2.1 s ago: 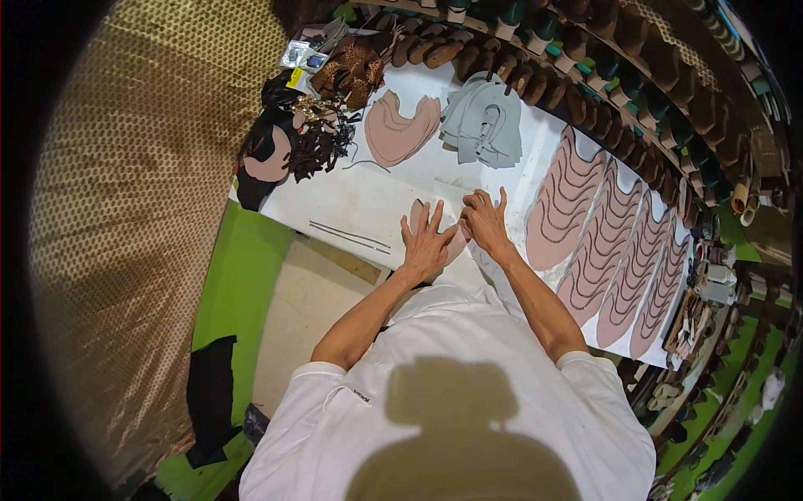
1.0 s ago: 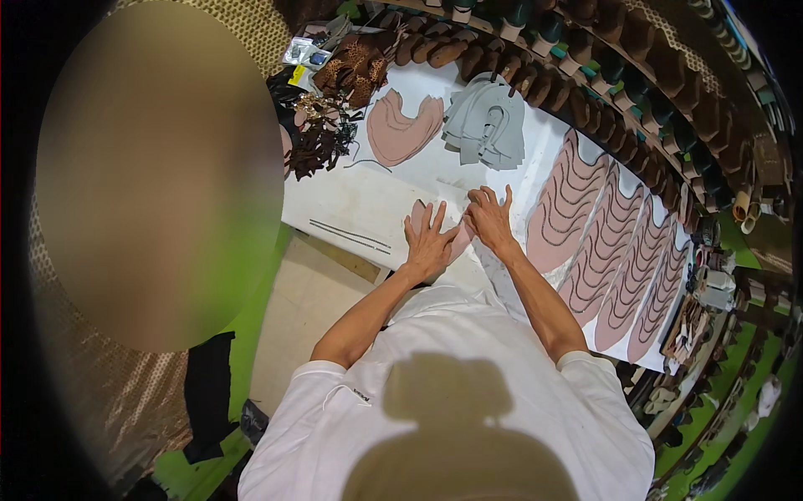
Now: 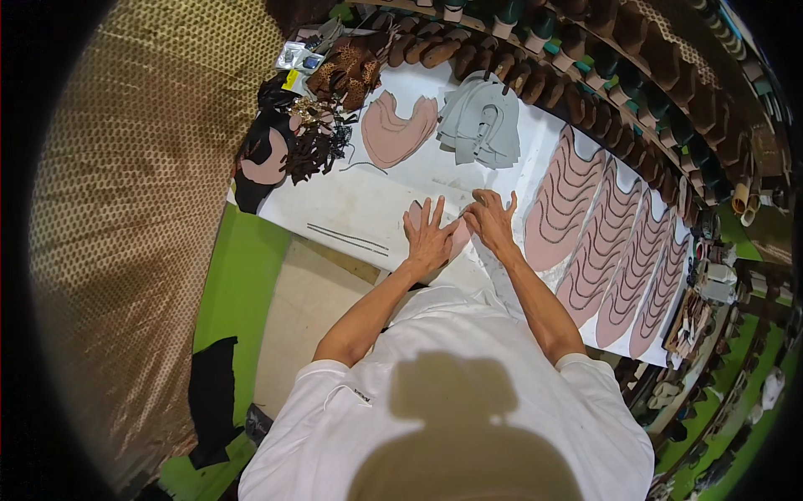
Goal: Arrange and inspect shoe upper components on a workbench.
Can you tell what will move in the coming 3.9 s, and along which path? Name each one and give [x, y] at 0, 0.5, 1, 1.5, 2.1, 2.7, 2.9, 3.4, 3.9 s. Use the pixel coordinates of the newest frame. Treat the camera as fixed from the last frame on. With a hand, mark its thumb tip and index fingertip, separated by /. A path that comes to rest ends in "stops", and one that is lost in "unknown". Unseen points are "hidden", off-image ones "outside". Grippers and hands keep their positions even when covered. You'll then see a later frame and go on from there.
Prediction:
pink U-shaped shoe upper with black trim: [453, 245] [453, 244] [453, 244] [454, 243] [454, 244] [453, 247] [443, 252] stops
right hand: [467, 216]/[470, 214] [465, 213]/[470, 212] [467, 214]/[473, 213] [468, 209]/[474, 208] [471, 206]/[479, 202] [469, 221]/[471, 204] [458, 243]/[453, 228] [454, 252]/[444, 236] [459, 243]/[463, 227]

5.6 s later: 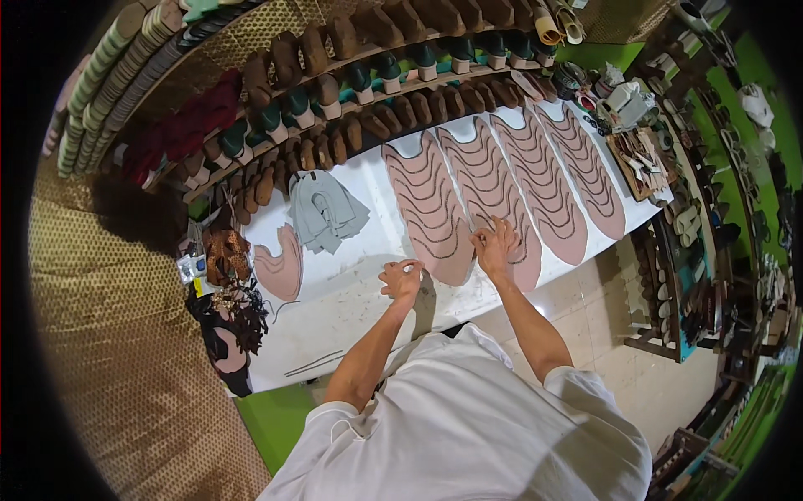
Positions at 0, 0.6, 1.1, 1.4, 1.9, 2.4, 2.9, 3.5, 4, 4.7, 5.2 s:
pink U-shaped shoe upper: [281, 272] [281, 272] [281, 272] [281, 272] [281, 272] [281, 272] [281, 272] [283, 271] [281, 269] [255, 214] [366, 309]
left hand: [423, 264]/[419, 265] [422, 265]/[418, 265] [421, 265]/[418, 266] [422, 264]/[417, 264] [424, 262]/[417, 254] [436, 275]/[432, 262] [356, 300]/[346, 291] [306, 319]/[303, 311] [304, 300]/[298, 288] [298, 296]/[292, 280] [328, 343]/[324, 331]
right hand: [473, 238]/[476, 237] [467, 247]/[469, 235] [474, 256]/[480, 257] [474, 256]/[478, 258] [471, 256]/[476, 243] [464, 266]/[467, 252] [374, 275]/[375, 268] [306, 290]/[305, 285] [297, 266]/[296, 263] [280, 221]/[276, 219] [390, 316]/[392, 315]

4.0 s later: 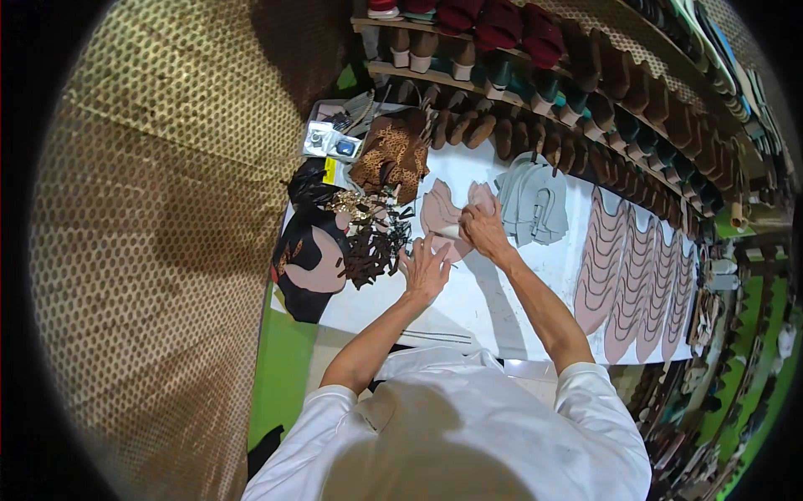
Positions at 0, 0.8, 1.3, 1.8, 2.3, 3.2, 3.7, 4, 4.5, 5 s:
pink U-shaped shoe upper: [457, 224] [511, 170] [512, 312] [519, 317] [519, 317] [519, 317] [518, 320] [516, 319] stops
thin black trim strip: [438, 334] [438, 334] [438, 334] [438, 334] [430, 336] [519, 322] [525, 320] [521, 315] [521, 308] [524, 307]
left hand: [447, 263]/[447, 248] [442, 255]/[447, 237] [440, 316]/[442, 303] [439, 324]/[441, 313] [451, 324]/[455, 310] [484, 309]/[483, 304] [485, 303]/[490, 294] [479, 300]/[486, 285] [470, 296]/[485, 284] [469, 299]/[486, 285]
right hand: [465, 229]/[465, 224] [521, 194]/[523, 191] [518, 326]/[519, 326] [477, 333]/[478, 329] [467, 328]/[468, 324] [542, 334]/[546, 333] [546, 340]/[550, 340] [538, 325]/[544, 324] [490, 300]/[491, 295] [497, 286]/[499, 283]

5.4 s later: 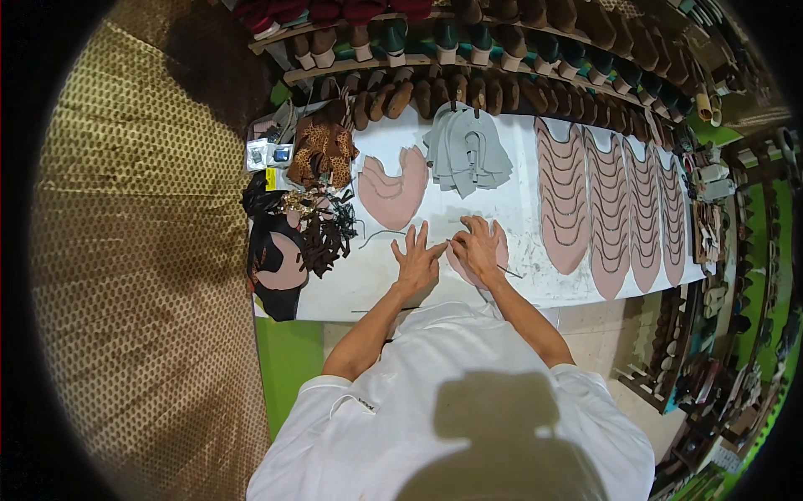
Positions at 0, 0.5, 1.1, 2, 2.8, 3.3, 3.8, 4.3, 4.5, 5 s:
left hand: [432, 263]/[447, 246] [432, 262]/[446, 245] [436, 260]/[449, 241] [439, 256]/[448, 241] [442, 258]/[456, 243] stops
right hand: [454, 244]/[457, 241] [453, 243]/[456, 242] [466, 248]/[469, 243] [465, 253]/[467, 251] [464, 252]/[466, 252] [465, 252]/[467, 251] [473, 257]/[475, 256] [468, 262]/[470, 261] stops

